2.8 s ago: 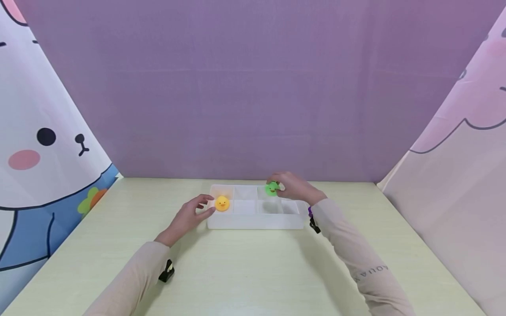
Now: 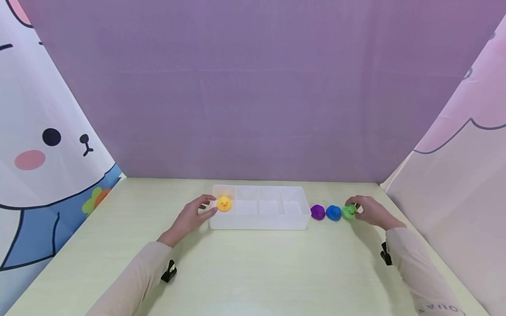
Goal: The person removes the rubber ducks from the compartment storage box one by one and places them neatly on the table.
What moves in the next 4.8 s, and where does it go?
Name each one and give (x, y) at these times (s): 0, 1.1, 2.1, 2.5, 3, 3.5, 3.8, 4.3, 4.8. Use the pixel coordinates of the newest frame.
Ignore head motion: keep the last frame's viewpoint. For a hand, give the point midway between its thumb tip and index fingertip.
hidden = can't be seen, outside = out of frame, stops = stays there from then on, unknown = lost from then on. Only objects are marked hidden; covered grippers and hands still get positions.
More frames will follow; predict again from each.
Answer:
right hand: (350, 211) (350, 213) (334, 204) (318, 202) (300, 197) (276, 196) (263, 198) (243, 200) (230, 198)

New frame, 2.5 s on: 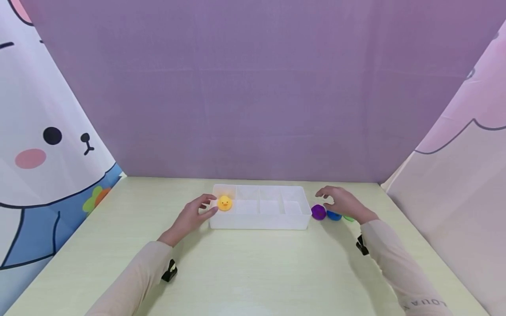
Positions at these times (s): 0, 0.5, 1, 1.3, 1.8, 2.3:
right hand: (319, 202) (302, 197) (278, 196) (264, 198) (245, 199) (231, 198)

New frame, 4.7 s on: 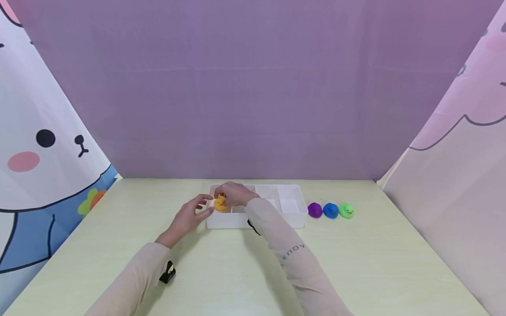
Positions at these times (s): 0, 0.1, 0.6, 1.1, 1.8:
yellow rubber duck: (221, 203) (222, 203) (222, 202) (222, 199) (223, 192)

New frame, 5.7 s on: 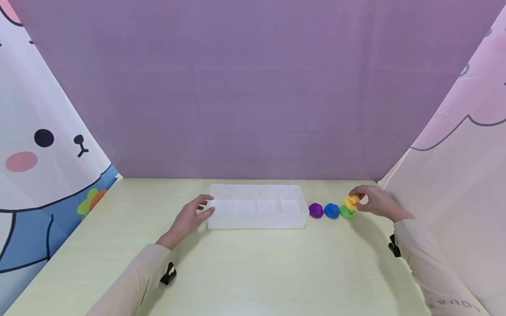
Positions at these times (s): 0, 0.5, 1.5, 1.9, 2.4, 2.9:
yellow rubber duck: (353, 203) (363, 205) (364, 213) stops
right hand: (353, 202) (365, 205) (366, 214) (365, 212) stops

